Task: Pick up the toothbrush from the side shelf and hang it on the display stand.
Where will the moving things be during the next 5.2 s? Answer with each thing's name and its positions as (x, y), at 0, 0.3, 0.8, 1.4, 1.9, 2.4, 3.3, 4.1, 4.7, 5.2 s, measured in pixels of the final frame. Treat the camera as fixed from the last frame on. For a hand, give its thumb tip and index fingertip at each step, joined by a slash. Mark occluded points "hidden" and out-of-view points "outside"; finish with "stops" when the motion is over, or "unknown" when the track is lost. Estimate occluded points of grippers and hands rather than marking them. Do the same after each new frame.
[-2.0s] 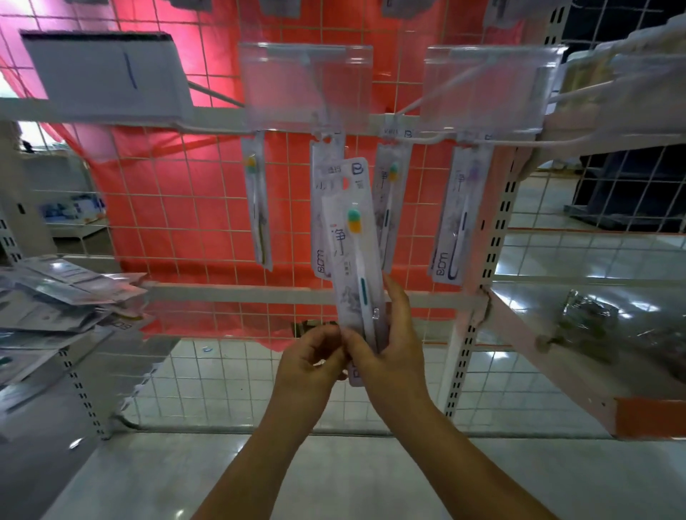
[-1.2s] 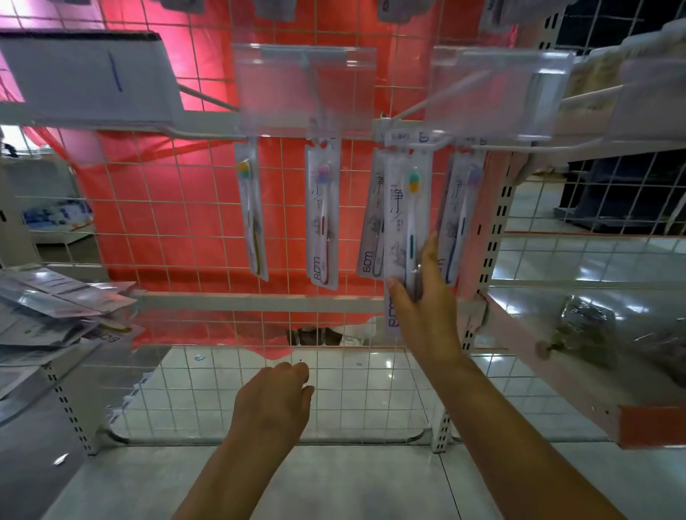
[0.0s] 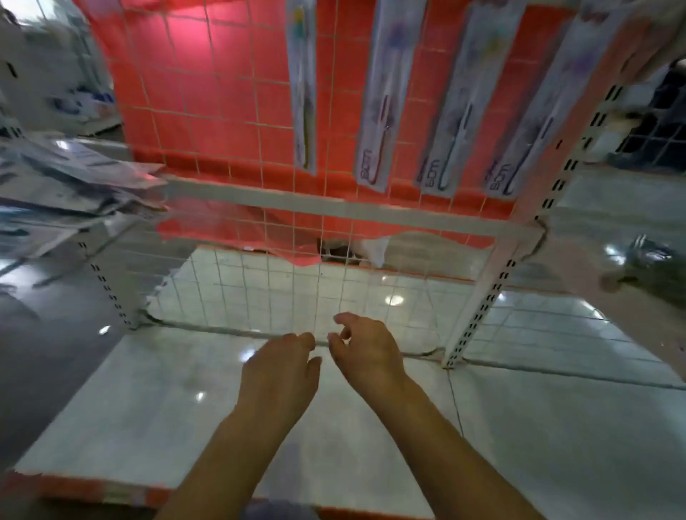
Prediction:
Hane toothbrush pack with blue brush: hidden hidden hidden hidden hidden outside (5, 114) outside outside outside
left hand: (323, 342)/(319, 327) (306, 430)/(309, 406) outside unknown
right hand: (328, 327)/(333, 307) (321, 428)/(313, 415) outside unknown

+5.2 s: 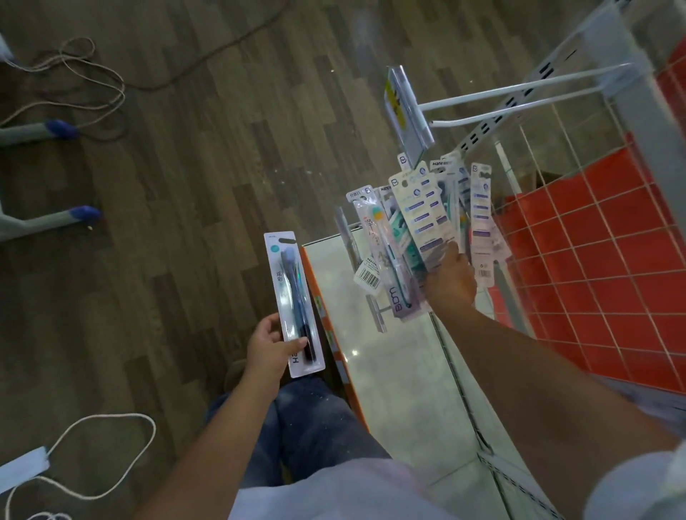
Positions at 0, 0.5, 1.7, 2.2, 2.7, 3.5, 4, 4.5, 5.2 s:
BOM toothbrush pack with pink-blue bristles: (454, 220) (447, 241) hidden hidden hidden hidden hidden hidden hidden
left hand: (307, 343)/(289, 319) (308, 343)/(299, 313) outside outside unknown
right hand: (429, 273)/(451, 247) (425, 302)/(428, 296) outside unknown

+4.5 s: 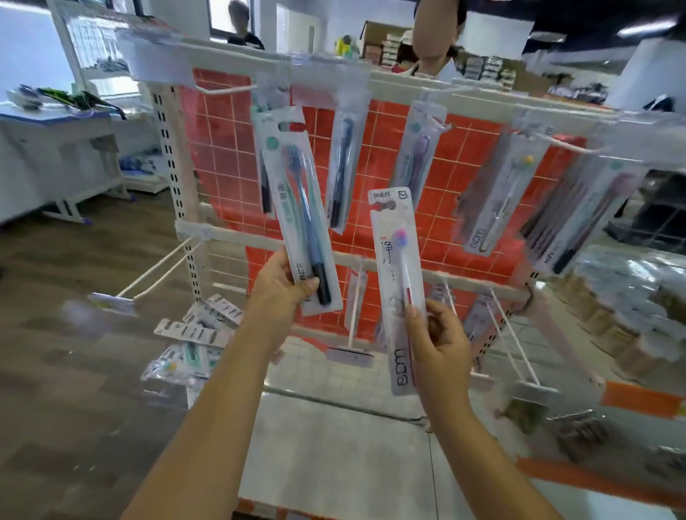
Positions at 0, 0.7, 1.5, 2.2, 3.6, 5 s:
Hane toothbrush pack with blue brush: (299, 211) (324, 180) (337, 159) (358, 177) hidden hidden
BOM toothbrush pack with pink-blue bristles: (400, 292) (381, 289) (398, 285) (415, 332) (432, 499) (420, 380)
left hand: (315, 283)/(313, 247) (313, 247)/(311, 201) (316, 223)/(317, 174) (342, 297)/(342, 297) (396, 490)/(394, 479) (378, 386)/(385, 376)
right hand: (409, 308)/(410, 300) (391, 304)/(397, 298) (409, 304)/(411, 296) (423, 352)/(425, 344) (435, 510)/(437, 505) (418, 398)/(420, 379)

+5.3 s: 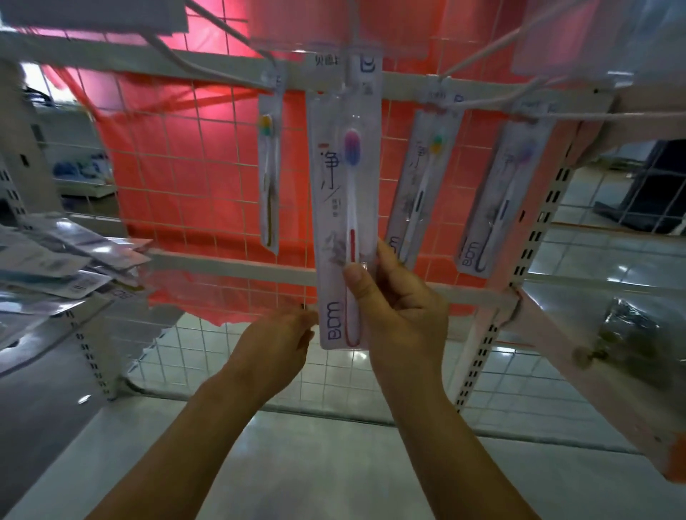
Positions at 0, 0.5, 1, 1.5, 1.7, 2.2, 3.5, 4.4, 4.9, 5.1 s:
BOM toothbrush pack with pink-blue bristles: (345, 202) (357, 184) (339, 173) stops
left hand: (312, 325)/(324, 319) (301, 330)/(314, 315) (300, 350)/(313, 321) (61, 360)/(88, 332) outside outside outside outside outside outside
right hand: (350, 274)/(363, 230) (353, 209)/(360, 218) (338, 279)/(342, 292) (111, 343)/(111, 329) (31, 335)/(28, 322) outside outside outside outside outside

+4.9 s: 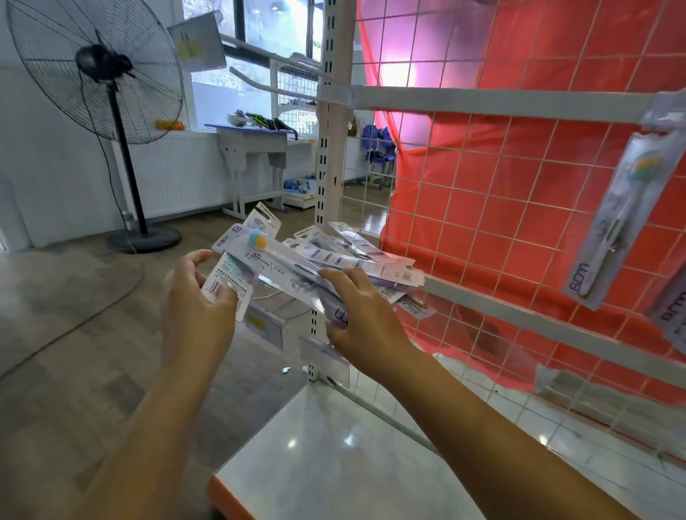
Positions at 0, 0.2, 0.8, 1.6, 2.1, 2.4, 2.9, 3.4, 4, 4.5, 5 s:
BOM toothbrush pack with green-yellow bristles: (287, 273) (294, 264) (398, 257) (533, 297) (565, 293) (577, 291) (625, 308) outside outside hidden hidden
Hane toothbrush pack with teal brush: (242, 261) (249, 252) (357, 243) (501, 293) (504, 314) (463, 326) (475, 307) (551, 333) outside outside outside
left hand: (228, 279)/(212, 243) (234, 275)/(218, 243) (339, 301)/(324, 266) (483, 407)/(463, 339) (489, 418)/(484, 335) (497, 358)/(467, 332) (489, 375)/(467, 311) (560, 410)/(545, 340) outside outside outside
right hand: (328, 319)/(314, 264) (331, 317)/(322, 257) (405, 326)/(410, 264) (493, 384)/(542, 302) (491, 375)/(552, 309) (483, 377)/(561, 306) (501, 384)/(580, 326) (578, 415)/outside outside outside outside

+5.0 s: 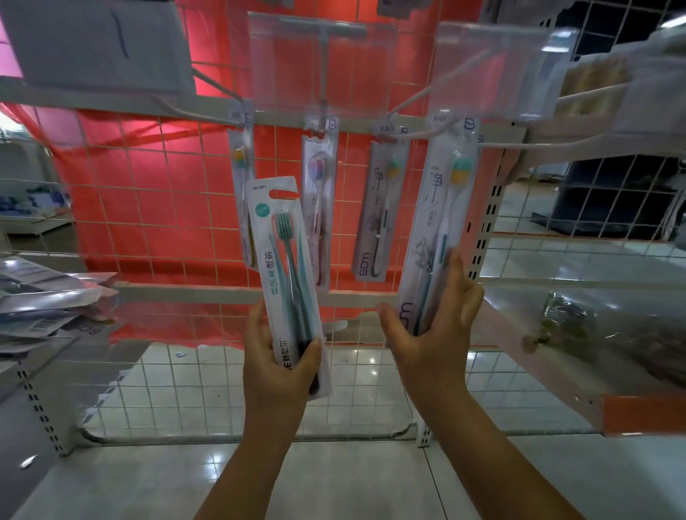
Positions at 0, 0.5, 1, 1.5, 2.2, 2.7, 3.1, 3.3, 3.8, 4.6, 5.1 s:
BOM toothbrush pack with green-yellow bristles: (437, 223) (361, 251) (425, 227) (400, 219) (377, 198) (388, 204) (388, 204) (388, 204) (388, 204) hidden hidden
Hane toothbrush pack with teal brush: (288, 287) (278, 304) (276, 309) (274, 311) (275, 309) (299, 309) (319, 313) (321, 318) (369, 388) (494, 404) hidden
left hand: (321, 340)/(276, 296) (311, 352)/(269, 309) (309, 356)/(268, 313) (305, 355)/(262, 314) (303, 354)/(261, 313) (326, 360)/(288, 312) (350, 368)/(311, 315) (336, 369)/(313, 316) (329, 497)/(314, 410) (349, 460)/(332, 418) (438, 107)/(410, 166)
right hand: (378, 303)/(451, 243) (355, 344)/(398, 282) (375, 316)/(448, 266) (374, 321)/(444, 264) (371, 268)/(408, 210) (366, 303)/(414, 234) (338, 336)/(375, 279) (292, 366)/(342, 289) (342, 454)/(388, 345) outside/(546, 423) unknown

